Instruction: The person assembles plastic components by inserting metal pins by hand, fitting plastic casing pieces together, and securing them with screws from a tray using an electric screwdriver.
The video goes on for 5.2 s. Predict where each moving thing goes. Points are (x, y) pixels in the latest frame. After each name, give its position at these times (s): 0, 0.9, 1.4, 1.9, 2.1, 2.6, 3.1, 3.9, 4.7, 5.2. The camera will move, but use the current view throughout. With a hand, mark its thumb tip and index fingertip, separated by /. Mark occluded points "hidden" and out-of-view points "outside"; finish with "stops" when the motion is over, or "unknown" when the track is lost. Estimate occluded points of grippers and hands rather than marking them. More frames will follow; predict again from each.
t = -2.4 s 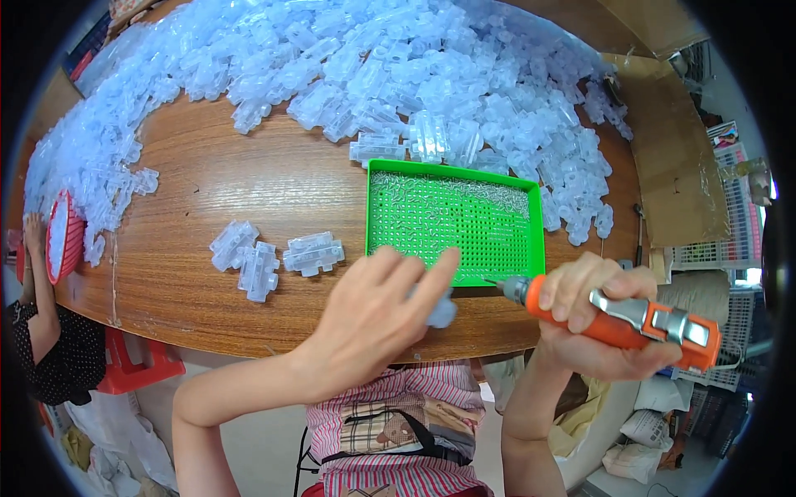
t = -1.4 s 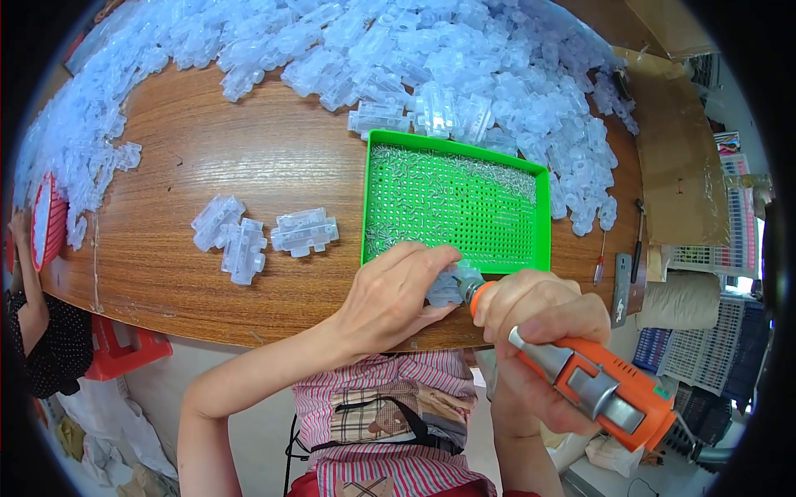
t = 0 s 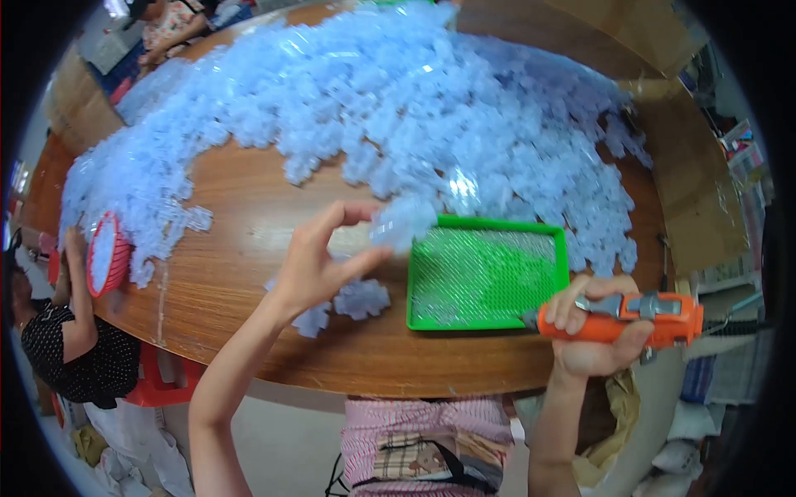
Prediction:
orange electric screwdriver: (618, 319) (570, 288) (571, 291) (587, 380) (572, 379) (589, 363) (625, 341) (594, 299) (568, 280) (615, 360)
clear plastic casing: (403, 224) (471, 336) (474, 336) (474, 337) (475, 337) (475, 336) (371, 262) stops
clear plastic casing: hidden hidden hidden hidden hidden hidden hidden (371, 335) (426, 362) (469, 336)
left hand: (382, 251)/(370, 219) (446, 351)/(476, 307) (451, 354)/(471, 318) (453, 355)/(472, 297) (453, 354)/(468, 300) (457, 352)/(472, 308) (356, 268)/(355, 239) (349, 348)/(359, 329) (401, 371)/(423, 337) (459, 364)/(472, 317)
right hand: (655, 334)/(595, 288) (589, 296)/(527, 265) (592, 298)/(528, 261) (611, 462)/(564, 363) (579, 462)/(539, 361) (587, 419)/(561, 337) (663, 376)/(606, 310) (614, 320)/(554, 271) (569, 291)/(519, 262) (664, 429)/(611, 336)

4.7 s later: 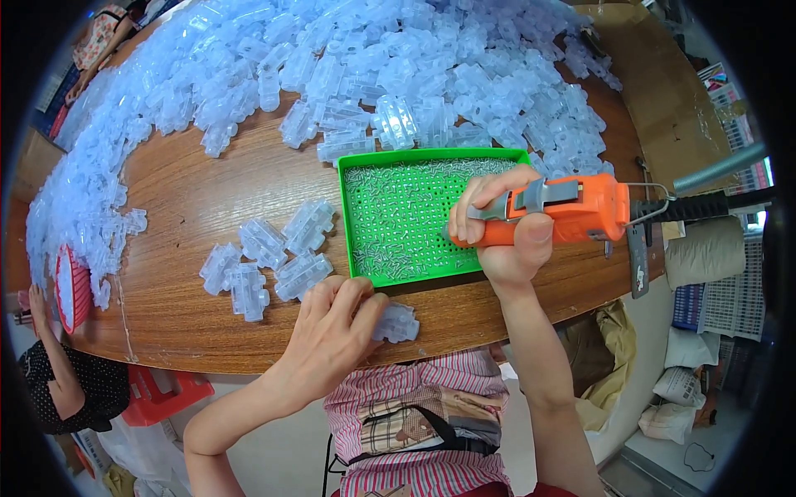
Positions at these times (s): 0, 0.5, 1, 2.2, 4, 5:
orange electric screwdriver: (544, 212) (612, 333) (563, 350) (618, 273) (545, 200) (552, 378)
clear plastic casing: (392, 323) (433, 289) (434, 291) (266, 252) stops
clear plastic casing: hidden hidden hidden hidden (396, 321) (429, 289)
left hand: (367, 338)/(381, 297) (428, 322)/(431, 268) (430, 315)/(419, 254) (295, 175)/(265, 139) (385, 350)/(417, 307) (444, 320)/(405, 228)
right hand: (547, 227)/(479, 195) (683, 416)/(614, 291) (507, 351)/(524, 312) (668, 307)/(575, 230) (547, 210)/(478, 177) (623, 464)/(551, 334)

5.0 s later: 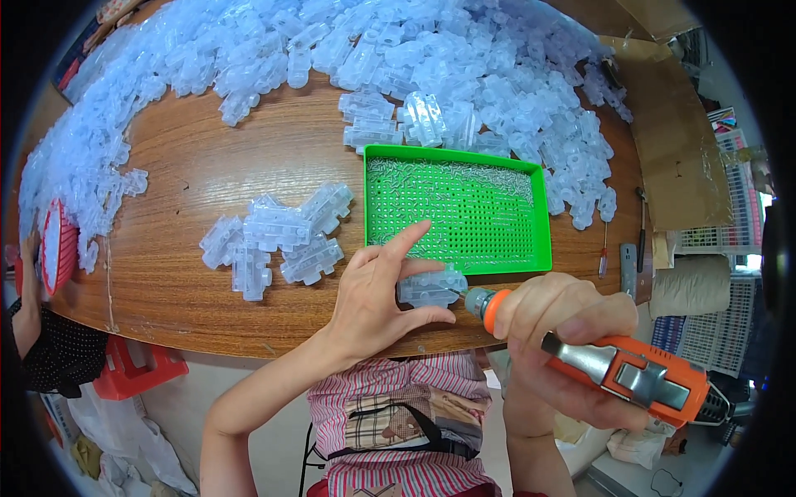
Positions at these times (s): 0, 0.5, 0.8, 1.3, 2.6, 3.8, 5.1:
orange electric screwdriver: (597, 357) (629, 334) (644, 342) (639, 337) (621, 252) hidden hidden
clear plastic casing: (432, 287) (374, 288) (453, 293) (437, 286) (420, 282) (241, 200) (241, 200)
clear plastic casing: hidden hidden hidden hidden hidden (295, 74) (452, 270)
left hand: (448, 318)/(427, 223) (392, 298)/(394, 217) (437, 280)/(458, 243) (438, 315)/(446, 253) (422, 296)/(416, 242) (299, 92)/(294, 53) (425, 297)/(456, 229)
right hand: (632, 448)/(574, 330) (684, 417)/(640, 310) (679, 417)/(646, 311) (674, 423)/(630, 319) (673, 273)/(589, 205) unknown

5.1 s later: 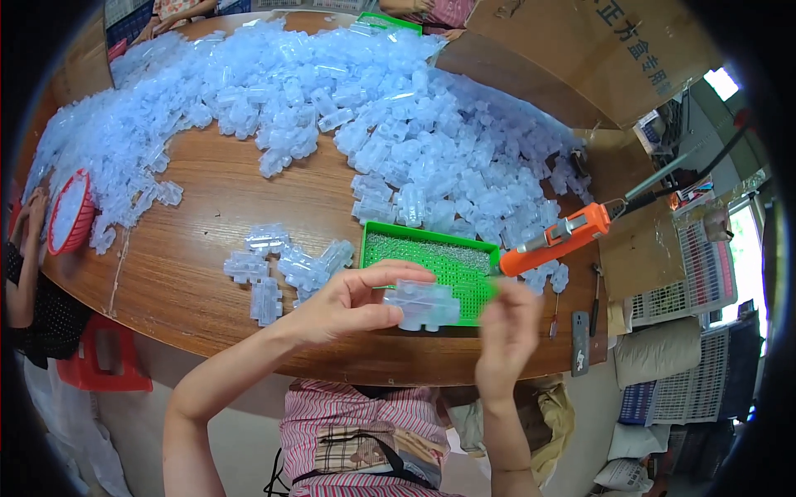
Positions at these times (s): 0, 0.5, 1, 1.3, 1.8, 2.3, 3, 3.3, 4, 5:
orange electric screwdriver: (555, 240) (536, 228) (510, 265) (506, 263) (502, 264) (518, 280) (477, 345) (483, 341) (544, 278) (512, 268)
clear plastic casing: (420, 304) (404, 325) (416, 328) (412, 325) (412, 325) (410, 327) (403, 326) (406, 331) (291, 233) hidden
left hand: (400, 321)/(426, 278) (388, 345)/(407, 298) (398, 354)/(420, 306) (404, 348)/(412, 303) (404, 346)/(407, 308) (404, 346)/(404, 303) (404, 346)/(408, 308) (407, 349)/(417, 310) (292, 243)/(291, 212) (354, 225)/(360, 187)
right hand: (497, 309)/(512, 282) (501, 218)/(505, 204) (489, 259)/(472, 240) (481, 256)/(475, 240) (482, 260)/(468, 243) (513, 284)/(490, 246) (467, 381)/(453, 325) (463, 371)/(446, 298) (515, 269)/(520, 248) (496, 262)/(473, 244)

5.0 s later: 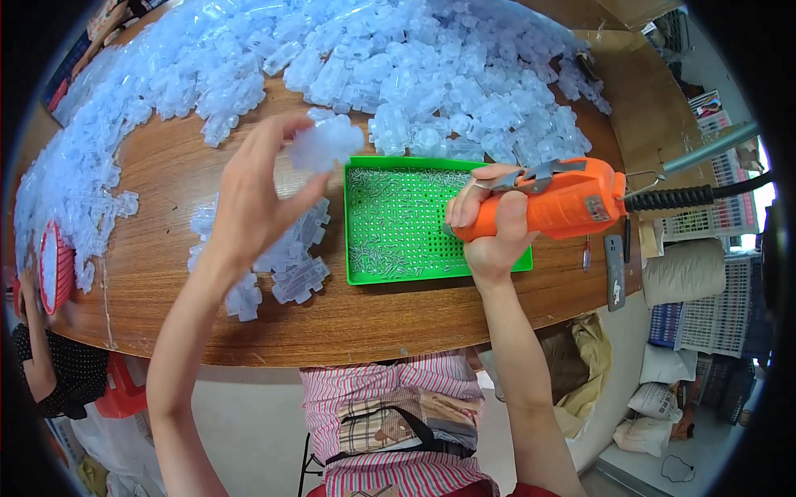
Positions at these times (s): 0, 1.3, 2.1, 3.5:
orange electric screwdriver: (541, 204) (549, 336) (606, 297) (536, 203)
clear plastic casing: (326, 142) (412, 291) (377, 258) (290, 208)
clear plastic casing: hidden (320, 132) (320, 132) (400, 288)
left hand: (318, 175)/(311, 126) (400, 312)/(398, 257) (373, 283)/(378, 227) (381, 305)/(401, 262)
right hand: (517, 196)/(480, 171) (560, 394)/(479, 284) (657, 328)/(589, 226) (516, 200)/(475, 171)

